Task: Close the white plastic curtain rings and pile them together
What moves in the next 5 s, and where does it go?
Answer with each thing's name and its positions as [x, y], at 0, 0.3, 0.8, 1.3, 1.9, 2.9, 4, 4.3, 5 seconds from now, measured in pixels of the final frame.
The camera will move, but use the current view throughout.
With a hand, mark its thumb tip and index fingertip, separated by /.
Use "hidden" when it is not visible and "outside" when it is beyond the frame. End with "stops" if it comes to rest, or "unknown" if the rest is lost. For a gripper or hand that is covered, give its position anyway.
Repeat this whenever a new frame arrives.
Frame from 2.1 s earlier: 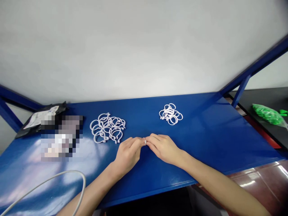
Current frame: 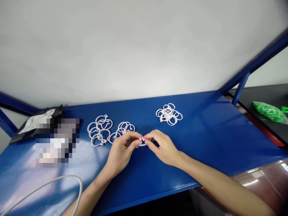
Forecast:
white plastic curtain ring: [142, 142] [142, 139] [144, 140] [145, 143] [156, 123] [154, 105] stops
white plastic curtain ring: hidden hidden hidden hidden hidden [131, 131] [144, 140] [144, 143] [165, 118]
left hand: [141, 139]/[141, 138] [142, 139]/[142, 134] [143, 140]/[143, 140] [144, 144]/[146, 144] [135, 135]/[136, 127] [131, 134]/[135, 130] [140, 140]/[142, 140] [141, 143]/[144, 144] [131, 136]/[128, 136]
right hand: [146, 141]/[143, 140] [146, 140]/[144, 141] [146, 139]/[143, 138] [148, 142]/[144, 145] [154, 127]/[153, 126] [146, 138]/[143, 135] [146, 141]/[142, 142] [147, 144]/[143, 144] [166, 117]/[164, 112]

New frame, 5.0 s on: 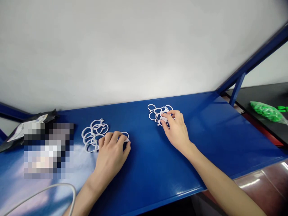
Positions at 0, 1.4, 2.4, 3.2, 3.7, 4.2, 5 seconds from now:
white plastic curtain ring: [125, 137] [143, 143] [141, 148] [168, 114] hidden hidden hidden
white plastic curtain ring: hidden [127, 147] [127, 147] [136, 142] [141, 140] [143, 142] [143, 146]
left hand: [127, 140]/[125, 140] [138, 147]/[139, 147] [138, 149]/[144, 148] [134, 144]/[136, 140] [138, 145]/[143, 143] [141, 141]/[140, 140] [141, 143]/[142, 141]
right hand: [163, 119]/[162, 114] [142, 144]/[142, 145] [144, 148]/[141, 151] [169, 114]/[167, 113] [149, 138]/[145, 131] [144, 141]/[141, 142] [144, 142]/[142, 144]

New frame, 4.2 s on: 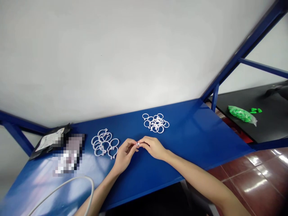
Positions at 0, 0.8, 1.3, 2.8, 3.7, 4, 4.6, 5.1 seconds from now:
white plastic curtain ring: [138, 145] [138, 149] [139, 161] hidden hidden hidden hidden hidden
white plastic curtain ring: [114, 143] [114, 143] [114, 143] [138, 140] [139, 144] [140, 145] [139, 143] [159, 126]
white plastic curtain ring: [112, 152] [112, 152] [112, 152] [112, 152] [112, 152] [112, 152] [112, 152] [125, 145]
left hand: [137, 145]/[137, 144] [137, 147]/[138, 145] [140, 157]/[141, 161] [141, 144]/[139, 144] [138, 143]/[139, 142] [138, 144]/[140, 145] [137, 146]/[139, 145] [138, 148]/[139, 144]
right hand: [140, 144]/[137, 145] [139, 146]/[138, 147] [142, 158]/[140, 160] [145, 134]/[141, 133] [141, 142]/[140, 143] [141, 144]/[139, 145] [140, 145]/[137, 144] [158, 127]/[156, 126]

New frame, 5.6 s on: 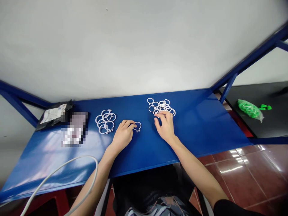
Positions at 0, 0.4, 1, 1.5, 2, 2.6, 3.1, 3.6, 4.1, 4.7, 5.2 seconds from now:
white plastic curtain ring: [137, 126] [143, 128] [142, 131] [142, 132] [143, 132] [163, 111] hidden hidden hidden hidden hidden
white plastic curtain ring: hidden hidden hidden hidden hidden hidden [131, 122] [141, 130] [141, 130] [142, 134] [163, 113]
left hand: [131, 129]/[138, 128] [139, 129]/[141, 131] [140, 130]/[141, 130] [140, 132]/[141, 133] [141, 133]/[143, 134] [133, 126]/[132, 121] [126, 127]/[132, 125] [140, 131]/[140, 131] [140, 130]/[141, 130] [137, 134]/[141, 138] [119, 121]/[115, 118]
right hand: [156, 118]/[154, 115] [144, 132]/[141, 130] [144, 130]/[142, 131] [143, 132]/[141, 133] [144, 132]/[141, 133] [163, 113]/[161, 111] [148, 125]/[145, 124] [143, 132]/[142, 132] [143, 130]/[142, 131] [143, 134]/[141, 136] [162, 114]/[161, 113]

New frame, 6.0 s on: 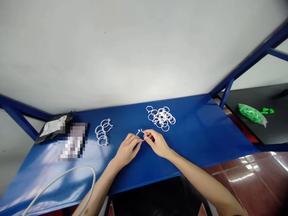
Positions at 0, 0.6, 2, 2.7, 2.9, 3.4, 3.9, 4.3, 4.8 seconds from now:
white plastic curtain ring: [141, 134] [142, 139] [157, 122] hidden hidden hidden hidden hidden hidden
white plastic curtain ring: hidden hidden hidden [136, 135] [140, 140] [141, 141] [140, 142] [146, 126] [146, 112]
white plastic curtain ring: hidden hidden hidden [115, 136] [115, 136] [115, 136] [115, 136] [120, 137] [127, 138]
left hand: [140, 143]/[143, 142] [138, 138]/[140, 137] [119, 129]/[116, 125] [137, 139]/[138, 141] [140, 141]/[140, 141] [140, 140]/[140, 140] [139, 142]/[139, 145] [133, 134]/[131, 129] [125, 131]/[125, 131]
right hand: [145, 137]/[143, 133] [144, 139]/[142, 137] [156, 126]/[153, 125] [146, 137]/[141, 132] [144, 140]/[141, 139] [144, 139]/[141, 140] [142, 143]/[140, 143] [146, 129]/[145, 129] [148, 122]/[145, 120]

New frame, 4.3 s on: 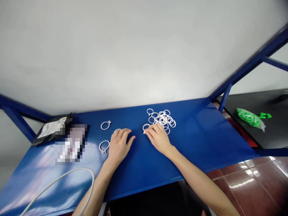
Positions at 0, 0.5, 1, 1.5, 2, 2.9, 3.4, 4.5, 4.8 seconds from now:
white plastic curtain ring: [147, 128] [146, 115] stops
white plastic curtain ring: [117, 133] [123, 131] [136, 135] [137, 139] [139, 135] [138, 142] [138, 143] hidden hidden
white plastic curtain ring: [120, 140] [127, 141] [134, 143] [134, 146] [121, 138] [117, 137] [117, 137] [120, 136] [129, 135]
left hand: [133, 136]/[131, 132] [125, 134]/[125, 134] [133, 138]/[135, 139] [138, 144]/[136, 142] [125, 135]/[127, 133] [136, 140]/[137, 140] [136, 142]/[137, 145] [121, 136]/[123, 135] [130, 138]/[133, 138]
right hand: [146, 132]/[145, 131] [148, 125]/[146, 123] [140, 140]/[137, 131] [141, 137]/[141, 138] [142, 135]/[142, 136] [139, 141]/[137, 137] [139, 143]/[137, 144] [152, 117]/[149, 116] [144, 132]/[141, 130]

